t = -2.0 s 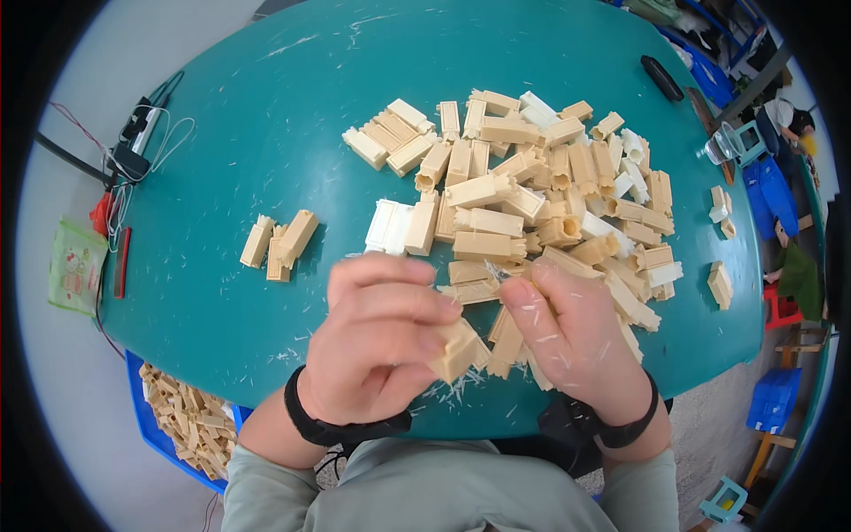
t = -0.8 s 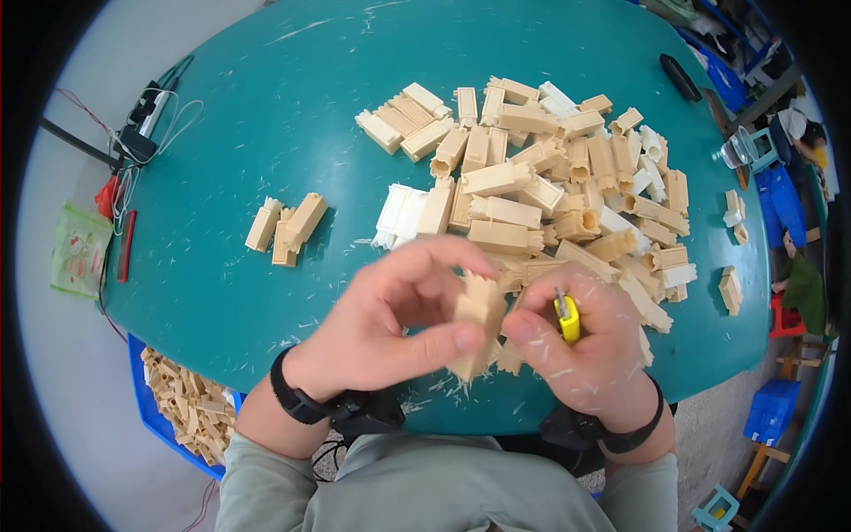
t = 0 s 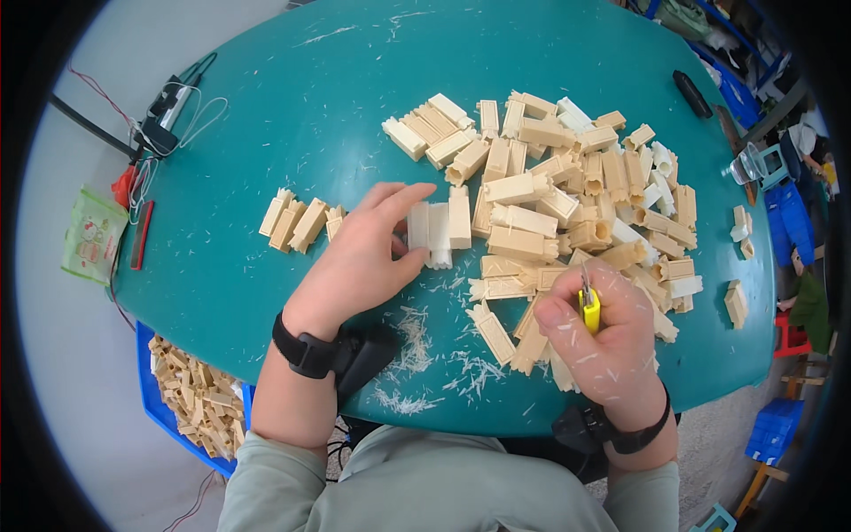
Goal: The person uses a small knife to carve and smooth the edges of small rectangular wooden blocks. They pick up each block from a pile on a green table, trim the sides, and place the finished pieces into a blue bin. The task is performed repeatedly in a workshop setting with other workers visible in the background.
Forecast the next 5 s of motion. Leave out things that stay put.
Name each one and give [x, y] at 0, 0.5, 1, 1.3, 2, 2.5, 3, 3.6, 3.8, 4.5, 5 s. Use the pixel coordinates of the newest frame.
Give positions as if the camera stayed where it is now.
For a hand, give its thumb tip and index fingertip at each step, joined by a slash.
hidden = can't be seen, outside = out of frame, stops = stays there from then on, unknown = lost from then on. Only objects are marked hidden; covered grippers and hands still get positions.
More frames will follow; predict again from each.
yellow utility knife: [589, 306] [584, 303] [578, 312] [576, 315] [541, 324] [541, 319] [577, 303] [560, 314] [545, 323] [540, 326] [538, 275]
white rectangular block: [418, 230] [437, 244] [507, 311] [470, 291] [525, 248] [514, 243] [518, 266] [465, 293] [451, 295] [458, 306] [509, 372]
left hand: [419, 254]/[434, 200] [438, 251]/[422, 206] [499, 335]/[508, 258] [498, 321]/[473, 259] [467, 312]/[480, 281] [480, 311]/[480, 284] [478, 313]/[471, 286] [487, 324]/[485, 266] [482, 325]/[450, 266] [482, 335]/[452, 283] [515, 383]/[513, 347]
right hand: [534, 308]/[557, 307] [526, 313]/[545, 295] [522, 322]/[533, 289] [518, 332]/[538, 303] [507, 341]/[527, 327] [498, 333]/[530, 318] [526, 322]/[551, 303] [517, 339]/[538, 298] [513, 343]/[529, 320] [502, 342]/[531, 330] [530, 295]/[551, 298]

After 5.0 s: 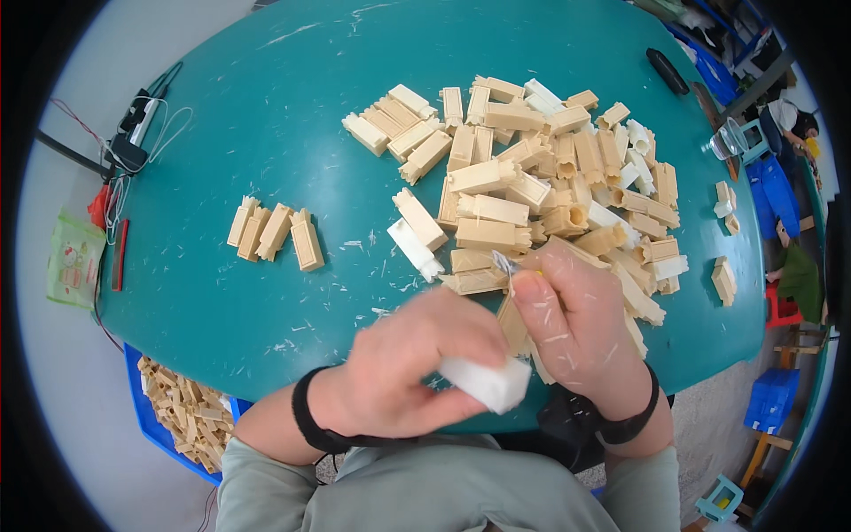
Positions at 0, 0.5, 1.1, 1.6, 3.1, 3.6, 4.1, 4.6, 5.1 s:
yellow utility knife: [512, 270] [523, 319] [522, 327] [534, 289] [531, 254] [535, 258] [532, 304] [522, 317] [518, 314]
white rectangular block: [484, 378] [407, 301] [428, 310] [443, 297] hidden [318, 208] stops
beige rectangular block: [419, 219] [419, 219] [419, 219] [419, 219] [419, 219] [425, 223] [424, 272] [420, 278] [418, 283]
left hand: [495, 385]/[487, 350] [463, 340]/[429, 271] [454, 345]/[436, 282] [456, 354]/[466, 276] [366, 225]/[391, 188] [412, 242]/[427, 206] [449, 307]/[445, 241] [460, 310]/[436, 249] [455, 309]/[425, 259]
right hand: [504, 291]/[528, 293] [487, 339]/[512, 324] [482, 349]/[518, 326] [520, 301]/[537, 301] [532, 269]/[535, 280] [531, 275]/[533, 282] [501, 322]/[516, 311] [481, 337]/[507, 321] [476, 332]/[509, 321]

